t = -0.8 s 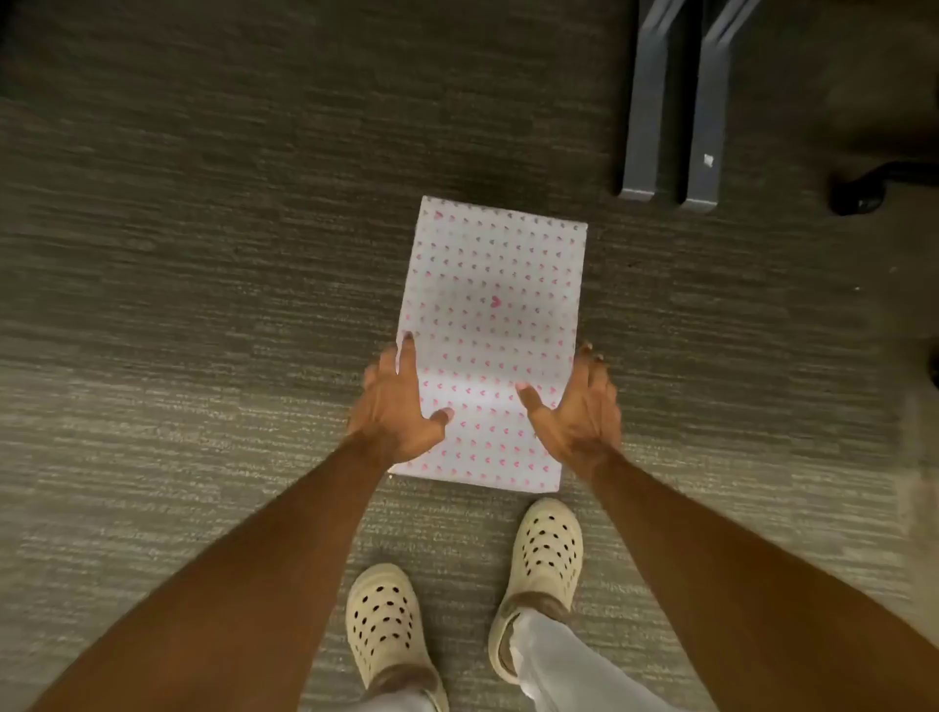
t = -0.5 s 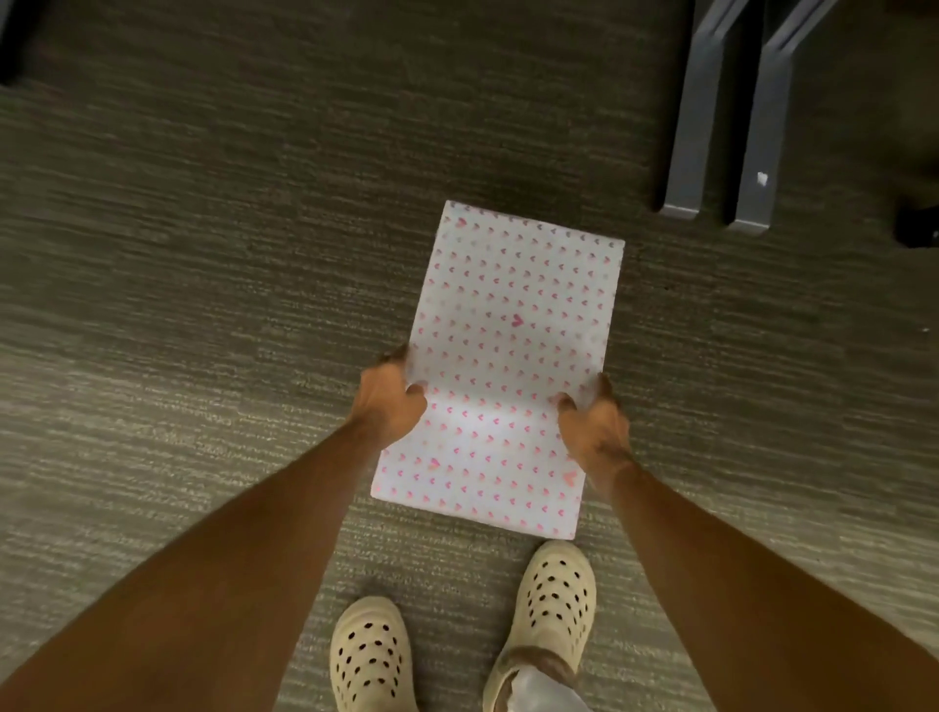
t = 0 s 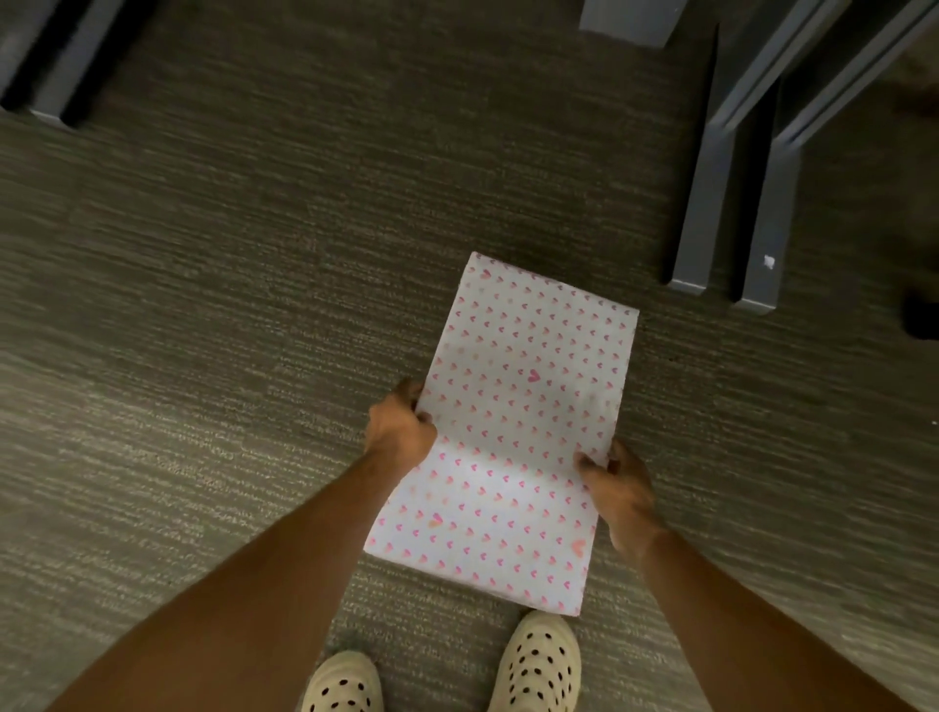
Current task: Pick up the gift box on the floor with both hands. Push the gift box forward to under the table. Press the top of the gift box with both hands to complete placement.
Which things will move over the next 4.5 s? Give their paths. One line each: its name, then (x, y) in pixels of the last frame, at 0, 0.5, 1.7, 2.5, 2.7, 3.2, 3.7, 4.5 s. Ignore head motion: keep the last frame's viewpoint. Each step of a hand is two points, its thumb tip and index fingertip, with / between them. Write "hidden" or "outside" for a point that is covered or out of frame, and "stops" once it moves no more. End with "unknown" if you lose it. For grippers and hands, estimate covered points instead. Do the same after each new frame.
white gift box with pink hearts: (514, 429) (504, 311) (557, 152) stops
left hand: (424, 411)/(426, 389) (404, 297)/(414, 276) (488, 126)/(490, 117) (501, 127)/(491, 101) (517, 133)/(496, 88) (540, 134)/(513, 47) (542, 145)/(519, 45) (491, 148)/(488, 119)
right hand: (575, 451)/(584, 437) (586, 318)/(586, 314) (619, 135)/(631, 146) (615, 140)/(623, 142) (602, 140)/(636, 126) (582, 136)/(648, 76) (575, 138)/(649, 70) (611, 149)/(636, 136)

